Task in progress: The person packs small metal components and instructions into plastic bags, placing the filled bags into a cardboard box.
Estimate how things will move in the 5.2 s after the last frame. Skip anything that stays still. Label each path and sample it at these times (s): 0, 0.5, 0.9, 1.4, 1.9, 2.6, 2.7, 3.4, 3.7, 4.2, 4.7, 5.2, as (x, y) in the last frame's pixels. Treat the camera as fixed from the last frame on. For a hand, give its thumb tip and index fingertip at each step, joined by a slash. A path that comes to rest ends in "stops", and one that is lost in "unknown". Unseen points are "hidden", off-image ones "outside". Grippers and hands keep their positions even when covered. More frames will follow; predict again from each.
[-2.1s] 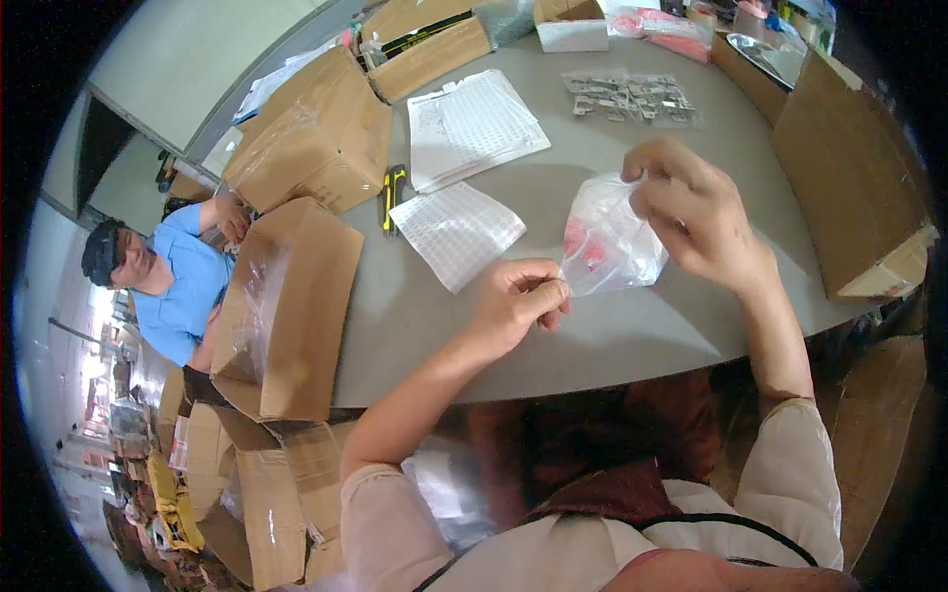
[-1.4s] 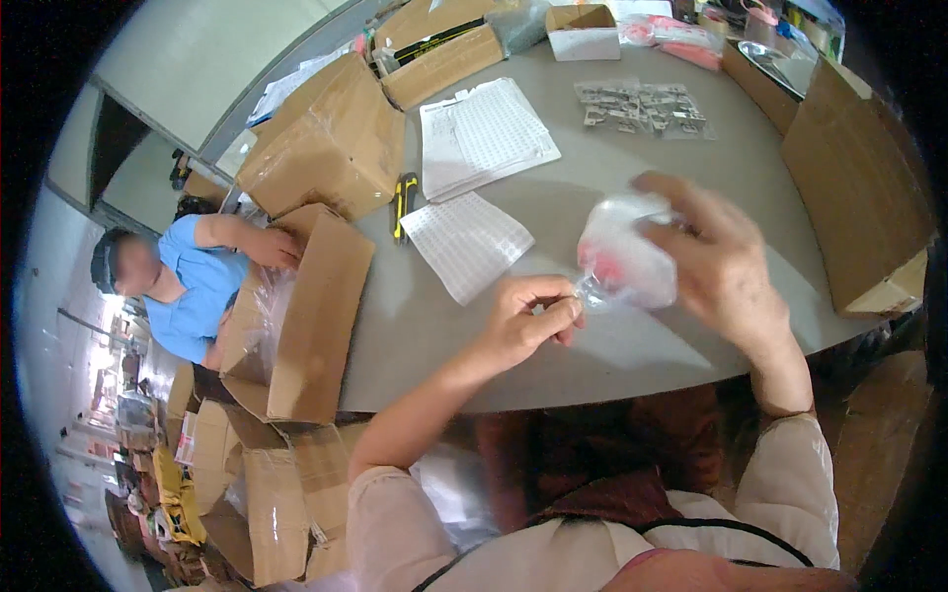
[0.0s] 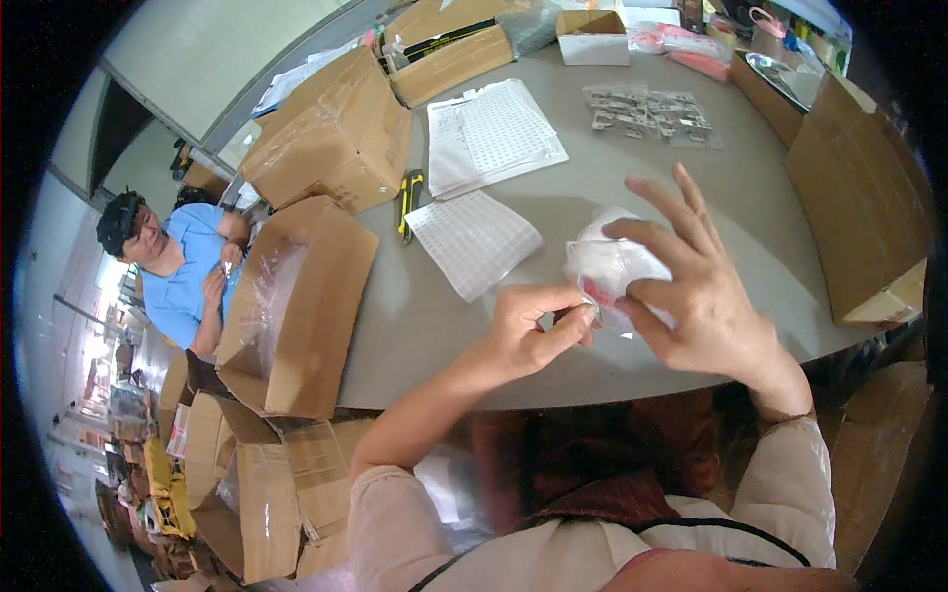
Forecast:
clear outer wrapper with red print: (615, 274) (611, 266) (622, 260) (614, 264) (670, 187) (587, 247) (590, 237) (366, 438) (418, 492) (425, 528) stops
stack of red-topped zip bags: (615, 263) (609, 258) (617, 250) (610, 253) (649, 186) (577, 248) (582, 234) (635, 168) (630, 172) (588, 212) (553, 258) (564, 271)
left hand: (588, 313)/(591, 321) (590, 322)/(589, 321) (588, 317)/(585, 327) (590, 320)/(588, 326) (566, 277)/(571, 275) (511, 243)/(519, 235) (497, 239)/(501, 230) (344, 485)/(341, 475) (400, 520)/(387, 522) (577, 325)/(548, 266) (574, 265)/(553, 230) (574, 275)/(550, 238)
right hand: (639, 307)/(643, 296) (625, 322)/(649, 270) (638, 294)/(661, 242) (618, 312)/(643, 259) (685, 199)/(690, 174) (605, 249)/(584, 212) (606, 236)/(592, 206) (662, 183)/(645, 177) (656, 180)/(638, 181) (622, 251)/(609, 237) (590, 327)/(579, 237) (614, 275)/(606, 241)

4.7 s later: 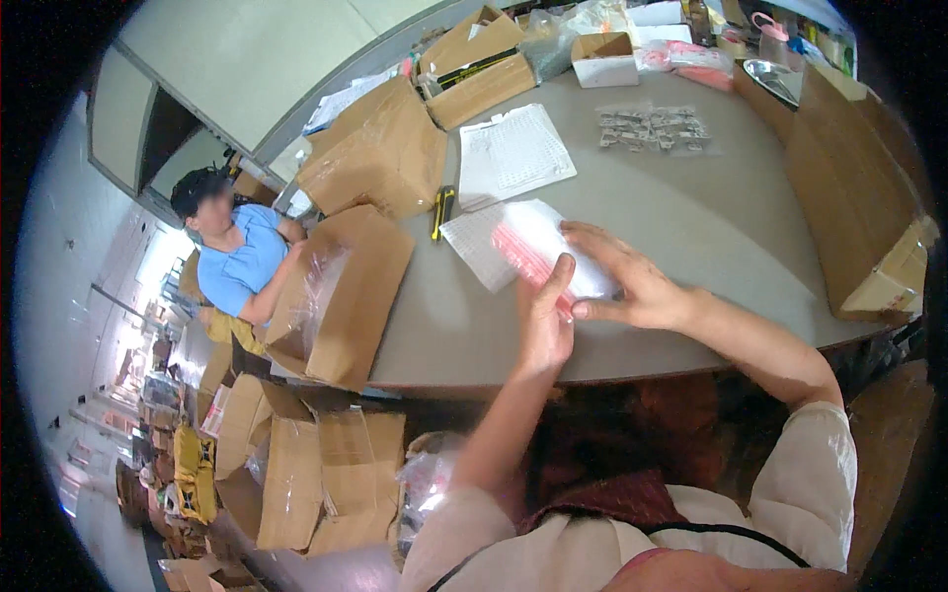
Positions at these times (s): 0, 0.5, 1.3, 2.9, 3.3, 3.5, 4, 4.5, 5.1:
stack of red-topped zip bags: (548, 255) (557, 266) (558, 273) (497, 334) (375, 368) (420, 337) (443, 272) (472, 263) (469, 268)
white sticker sheet: (474, 244) (474, 244) (474, 244) (474, 244) (474, 244) (486, 247) (606, 200) (635, 186) (569, 213)
left hand: (562, 258)/(552, 233) (563, 267)/(549, 240) (566, 269)/(544, 246) (439, 343)/(428, 319) (349, 355)/(354, 340) (394, 302)/(393, 292) (461, 267)/(457, 240) (582, 238)/(558, 214) (557, 243)/(563, 214)
right hand: (580, 314)/(568, 236) (599, 267)/(593, 239) (584, 298)/(577, 242) (612, 317)/(581, 304) (555, 263)/(545, 221) (528, 241)/(534, 211) (654, 169)/(643, 161) (674, 160)/(659, 150) (645, 239)/(629, 207)

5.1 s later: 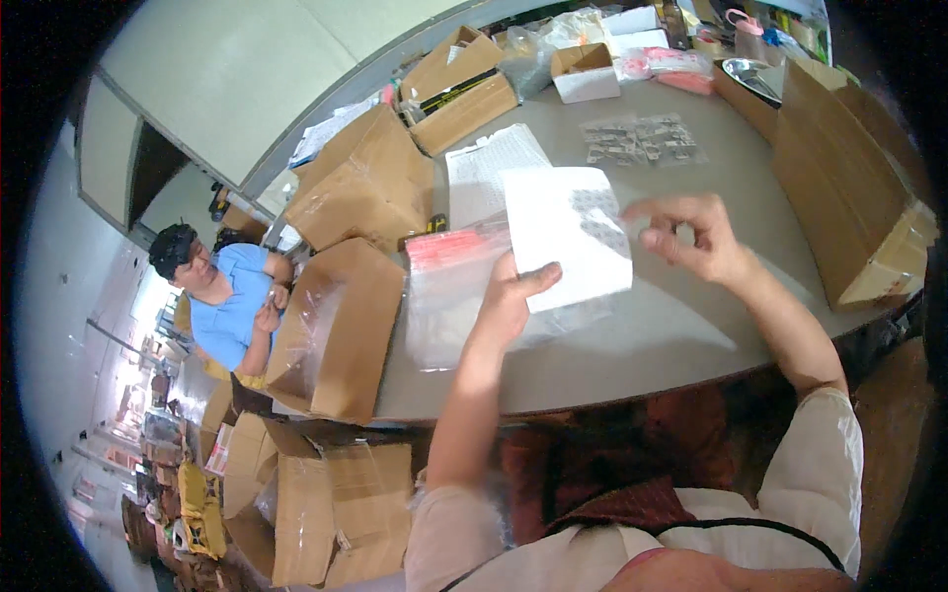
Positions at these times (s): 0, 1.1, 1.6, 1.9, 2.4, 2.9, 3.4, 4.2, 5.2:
white sticker sheet: (567, 237) (606, 324) (571, 373) (554, 369) (573, 388) (585, 406) stops
small bunch of clear zip bags: hidden hidden hidden hidden (560, 289) (625, 278) (623, 297) (623, 297) (649, 308)
left hand: (557, 268)/(560, 237) (577, 288)/(571, 295) (578, 318)/(569, 321) (563, 319)/(559, 324) (596, 339)/(583, 336) (607, 354)/(589, 350) stops
right hand: (645, 259)/(627, 228) (607, 290)/(610, 275) (595, 313)/(595, 299) (579, 293)/(576, 286) (603, 257)/(614, 244) (664, 261)/(679, 245) (613, 253)/(614, 247) (614, 340)/(614, 325) (595, 259)/(603, 252)

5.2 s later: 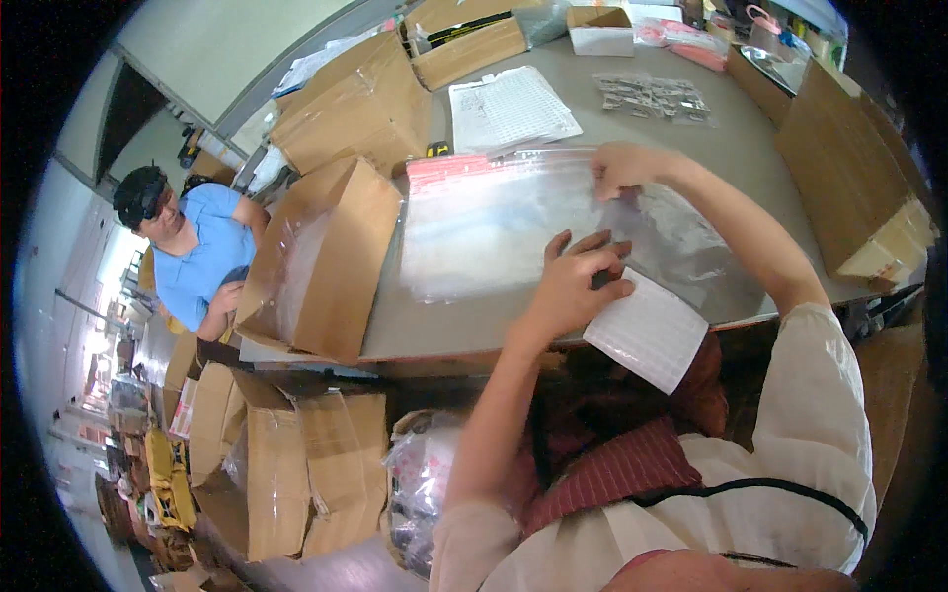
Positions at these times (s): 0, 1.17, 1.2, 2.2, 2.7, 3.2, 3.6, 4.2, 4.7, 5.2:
white sticker sheet: (646, 329) (643, 349) (641, 349) (636, 322) (635, 315) (626, 289) (613, 292) (612, 290) (630, 296) (639, 297)
small bunch of clear zip bags: (674, 244) (701, 247) (699, 249) (696, 183) (892, 138) hidden hidden hidden hidden hidden
small bunch of clear zip bags: hidden hidden hidden hidden hidden hidden hidden hidden (600, 214) (620, 224)
left hand: (628, 291)/(611, 282) (634, 308)/(619, 294) (632, 308)/(617, 295) (607, 280)/(592, 270) (596, 280)/(583, 274) (590, 260)/(575, 263) (592, 262)/(589, 253) (590, 255)/(582, 248) (610, 267)/(599, 256) (616, 271)/(606, 253)
right hand: (608, 198)/(615, 192) (718, 222)/(715, 182) (724, 235)/(723, 193) (728, 150)/(724, 122) (882, 135)/(873, 114) (723, 241)/(706, 203) (640, 266)/(643, 249) (625, 243)/(624, 234) (590, 207)/(601, 202) (565, 212)/(563, 203)

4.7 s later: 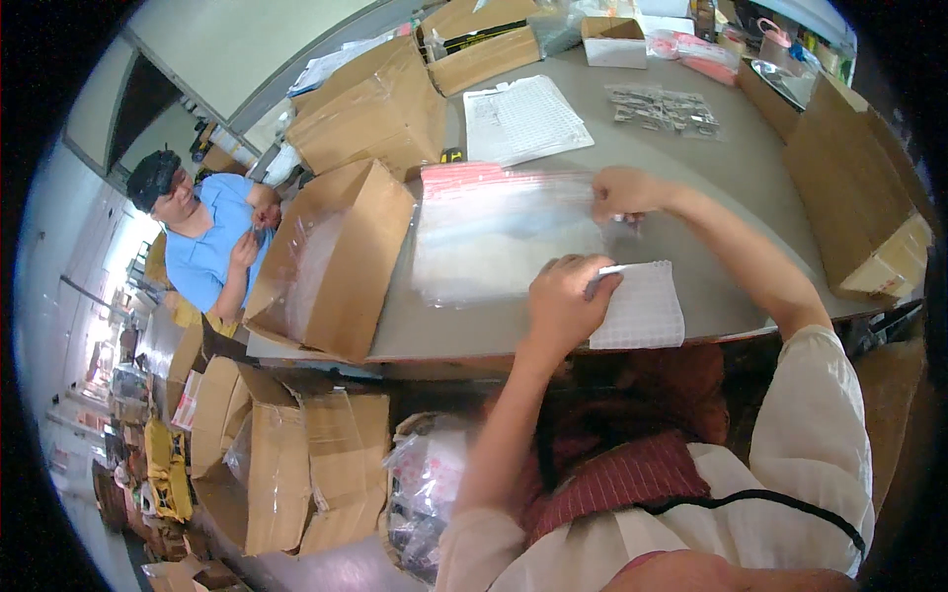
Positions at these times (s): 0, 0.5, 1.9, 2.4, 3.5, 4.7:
white sticker sheet: (637, 306) (646, 307) (640, 295) (649, 306) (658, 317) (656, 319)
small bunch of clear zip bags: (610, 225) (629, 235) (617, 213) (635, 228) (652, 235) (664, 233)
left hand: (618, 278)/(608, 266) (624, 282)/(615, 264) (614, 273)/(599, 258) (628, 283)/(620, 261) (638, 292)/(636, 268) (641, 295)/(638, 274)
right hand: (600, 218)/(611, 213) (576, 221)/(575, 212) (673, 250)/(672, 244) (551, 218)/(555, 215) (577, 209)/(578, 197) (619, 200)/(609, 153)

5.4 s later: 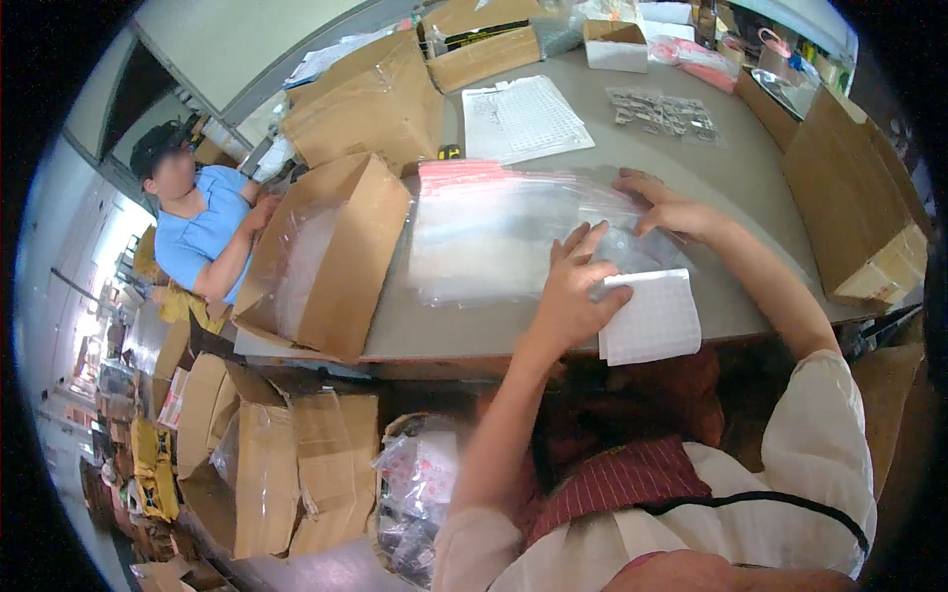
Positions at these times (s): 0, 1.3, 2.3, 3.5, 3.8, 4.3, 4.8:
white sticker sheet: (649, 315) (613, 306) (625, 287) (623, 296) (627, 302) (636, 301) (638, 301)
clear zip bag: hidden hidden hidden hidden hidden (604, 231) (635, 227)
left hand: (625, 295)/(613, 282) (586, 292)/(568, 282) (589, 272)/(583, 253) (591, 264)/(583, 269) (594, 269)/(585, 272) (605, 271)/(592, 268) (607, 273)/(597, 253)

